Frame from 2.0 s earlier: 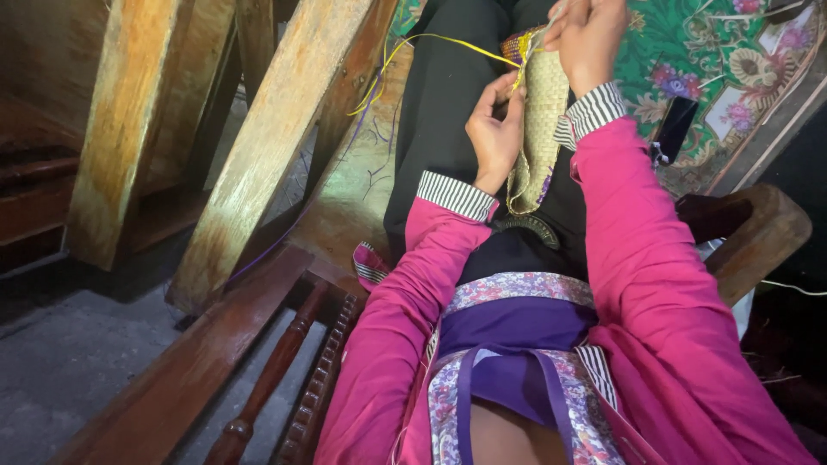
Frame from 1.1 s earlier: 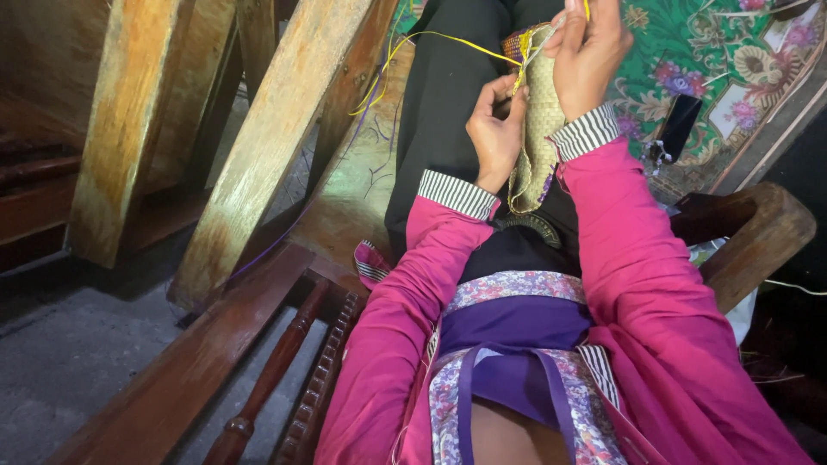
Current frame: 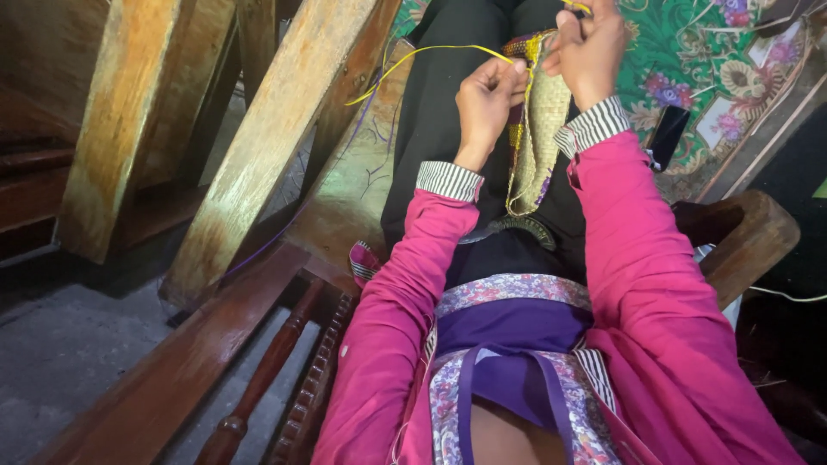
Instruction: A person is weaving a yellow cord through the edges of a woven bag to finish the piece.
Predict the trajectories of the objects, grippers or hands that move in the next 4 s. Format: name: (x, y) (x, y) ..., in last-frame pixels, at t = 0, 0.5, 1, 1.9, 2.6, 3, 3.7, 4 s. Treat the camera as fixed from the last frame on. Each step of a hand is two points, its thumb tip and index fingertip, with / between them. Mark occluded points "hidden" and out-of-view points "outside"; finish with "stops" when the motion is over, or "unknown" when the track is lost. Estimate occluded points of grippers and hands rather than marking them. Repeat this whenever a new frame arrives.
metal needle: hidden hidden hidden (576, 77) (559, 84) (564, 87) (540, 92) hidden
left hand: (522, 65)/(525, 74) (529, 99)/(519, 77) (521, 109)/(510, 84) (510, 70)/(514, 72) (520, 91)/(502, 79) (506, 116)/(511, 111) (507, 114)/(499, 97) (487, 108)/(495, 105)
right hand: (565, 16)/outside (564, 11)/(559, 0) (570, 8)/outside (594, 74)/(605, 70) (602, 80)/(595, 74) (619, 81)/(609, 72) (576, 92)/(571, 83) (513, 150)/(503, 151)

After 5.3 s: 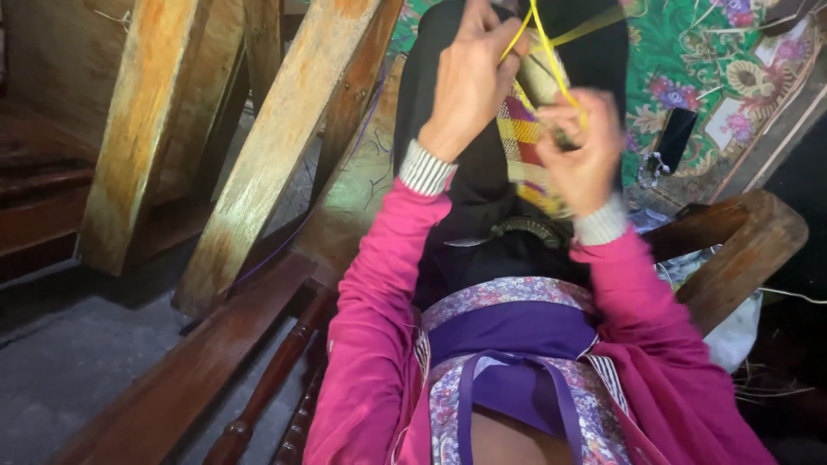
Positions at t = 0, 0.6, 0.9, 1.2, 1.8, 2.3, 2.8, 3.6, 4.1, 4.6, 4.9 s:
woven straw bag: (530, 123) (553, 77) (515, 89) (511, 97) (516, 100) (499, 103) (501, 107) (500, 116) (510, 121) stops
yellow cord: (548, 52) (472, 93) (458, 111) (449, 155) (462, 128) (449, 138) (467, 108) (478, 109) (485, 133) (564, 198) (497, 129)
metal needle: hidden hidden (537, 91) (593, 85) (596, 69) (591, 164) (582, 184) (569, 213) hidden hidden hidden
left hand: (511, 56)/(517, 51) (534, 157)/(534, 146) (523, 167)/(518, 160) (522, 183)/(523, 167) (522, 161)/(529, 164) (512, 175)/(508, 149) (518, 179)/(514, 160) (537, 178)/(522, 166) (569, 196)/(562, 192) (607, 262)/(618, 214) (491, 174)/(523, 175)
right hand: (549, 133)/(564, 97) (574, 72)/(577, 73) (563, 83)/(554, 81) (651, 63)/(641, 75) (675, 148)/(643, 89) (618, 115)/(601, 130) (523, 163)/(534, 171) (543, 184)/(545, 182) (560, 164)/(544, 146) (644, 297)/(616, 265) (564, 192)/(557, 163)

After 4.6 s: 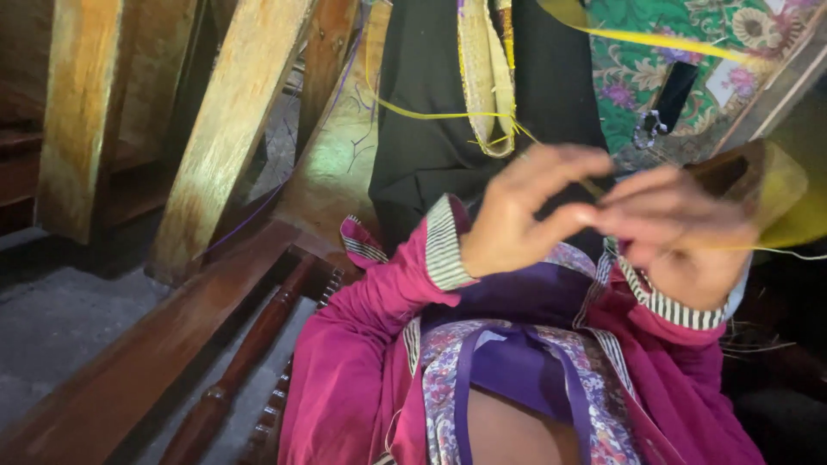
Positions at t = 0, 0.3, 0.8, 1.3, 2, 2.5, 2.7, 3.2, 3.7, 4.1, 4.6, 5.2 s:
woven straw bag: (487, 67) (487, 67) (489, 52) (484, 72) (490, 73) (490, 70) (497, 68) (509, 79) (500, 77) (495, 73) (498, 74) (505, 54)
yellow cord: (549, 149) (478, 73) (546, 42) (530, 50) (532, 49) (530, 45) (522, 41) (539, 76) (521, 67) (506, 57) (503, 66) (462, 85)
left hand: (594, 217)/(607, 165) (471, 125)/(506, 126) (530, 132)/(505, 124) (506, 128)/(504, 123) (504, 118)/(510, 116) (504, 105)/(507, 106) (508, 102)/(512, 109) (536, 141)/(539, 134) (522, 123)/(526, 119) (515, 102)/(515, 102) (514, 113)/(516, 112) (513, 119)/(513, 128)
right hand: (631, 254)/(604, 220) (554, 148)/(546, 116) (585, 62)/(589, 66) (559, 75)/(556, 76) (564, 80)/(560, 79) (566, 67)/(560, 68) (562, 60)/(554, 62) (536, 53)/(526, 65) (524, 58)/(512, 70) (518, 49)/(497, 52) (508, 59)/(496, 69) (505, 91)/(506, 101)

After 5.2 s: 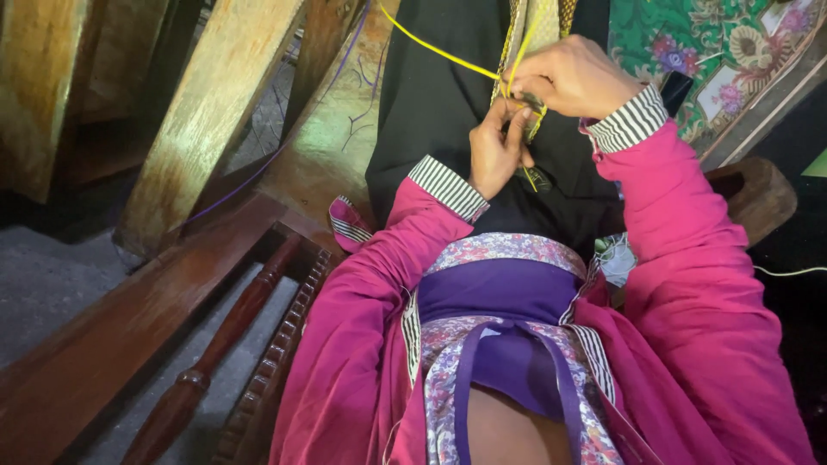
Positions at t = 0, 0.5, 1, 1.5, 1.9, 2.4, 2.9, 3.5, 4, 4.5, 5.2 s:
woven straw bag: (530, 41) (528, 55) (530, 41) (526, 30) (519, 38) (523, 34) (501, 49) (496, 40) (545, 33) (542, 33) (528, 49)
yellow cord: (478, 70) (524, 55) (523, 54) (538, 58) (535, 53) (457, 96) (475, 43) (473, 43) (509, 53) (482, 68) (492, 69)
metal needle: hidden hidden hidden hidden hidden hidden hidden hidden (505, 86) (510, 86) (541, 104)
left hand: (528, 111)/(527, 121) (524, 109)/(524, 117) (524, 108)/(523, 118) (535, 117)/(527, 118) (531, 115)/(525, 124) (528, 119)/(515, 127) (513, 116)/(505, 131) (509, 118)/(512, 120) (551, 119)/(537, 121) (545, 117)/(540, 112) (538, 107)/(534, 113)
right hand: (522, 81)/(520, 92) (558, 58)/(547, 72) (546, 66)/(530, 55) (525, 87)/(518, 79) (526, 68)/(519, 55) (509, 116)/(510, 101) (511, 72)/(496, 72) (512, 69)/(484, 59) (546, 94)/(535, 100) (549, 94)/(554, 93) (558, 104)/(554, 108)

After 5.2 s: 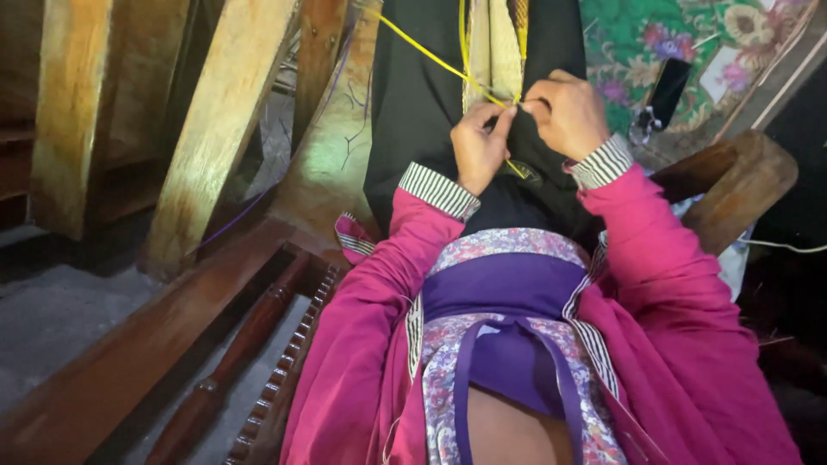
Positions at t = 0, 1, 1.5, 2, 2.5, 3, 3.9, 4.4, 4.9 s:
woven straw bag: (495, 54) (491, 44) (489, 47) (483, 41) (485, 51) (479, 48) (479, 48) (479, 48) (485, 54)
yellow cord: (465, 78) (522, 122) (516, 186) (540, 162) (568, 176) (550, 163) (526, 184) (521, 185) (529, 179)
left hand: (512, 107)/(509, 113) (503, 94)/(503, 85) (503, 92)/(504, 90) (496, 92)/(499, 85) (484, 88)/(487, 93) (464, 65)/(469, 78) (460, 77)/(455, 95) (454, 69)/(460, 87) (491, 111)/(493, 84)
right hand: (533, 102)/(531, 106) (545, 173)/(544, 173) (511, 113)/(510, 121) (551, 80)/(541, 96) (584, 139)/(589, 151) (608, 209)/(593, 217) (515, 115)/(517, 123) (495, 117)/(505, 111) (568, 145)/(564, 147)

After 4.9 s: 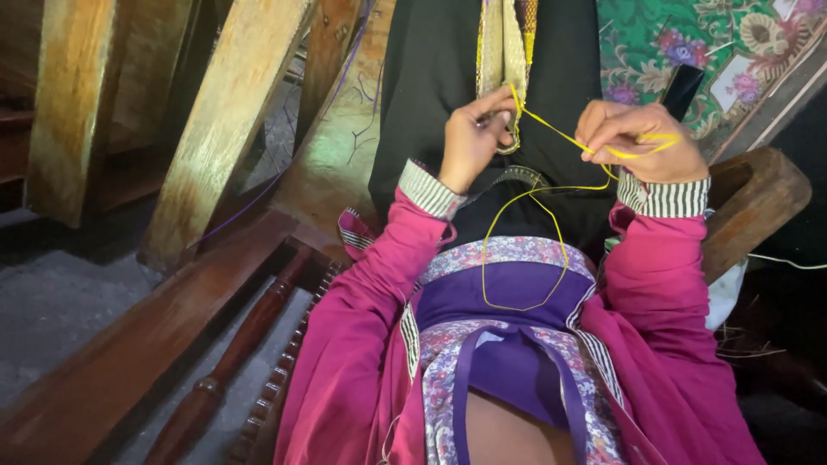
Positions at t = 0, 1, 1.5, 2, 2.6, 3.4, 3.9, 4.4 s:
woven straw bag: (505, 58) (504, 53) (506, 50) (504, 54) (502, 53) (500, 56) (501, 46) (485, 48)
yellow cord: (543, 189) (529, 181) (534, 181) (543, 207) (494, 252) (579, 219) (596, 201) (588, 185)
metal needle: hidden hidden hidden hidden hidden (540, 95) (544, 85) (519, 76)
left hand: (506, 116)/(510, 89) (519, 119)/(515, 100) (522, 118)/(518, 107) (511, 102)/(516, 107) (510, 86)/(512, 97) (514, 83)/(515, 83) (519, 114)/(511, 89) (504, 91)/(498, 102)
right hand: (587, 159)/(583, 160) (529, 126)/(531, 101) (544, 117)/(535, 117) (651, 154)/(571, 93) (558, 198)/(557, 202) (572, 73)/(570, 62) (577, 61)/(577, 54) (554, 40)/(554, 38)

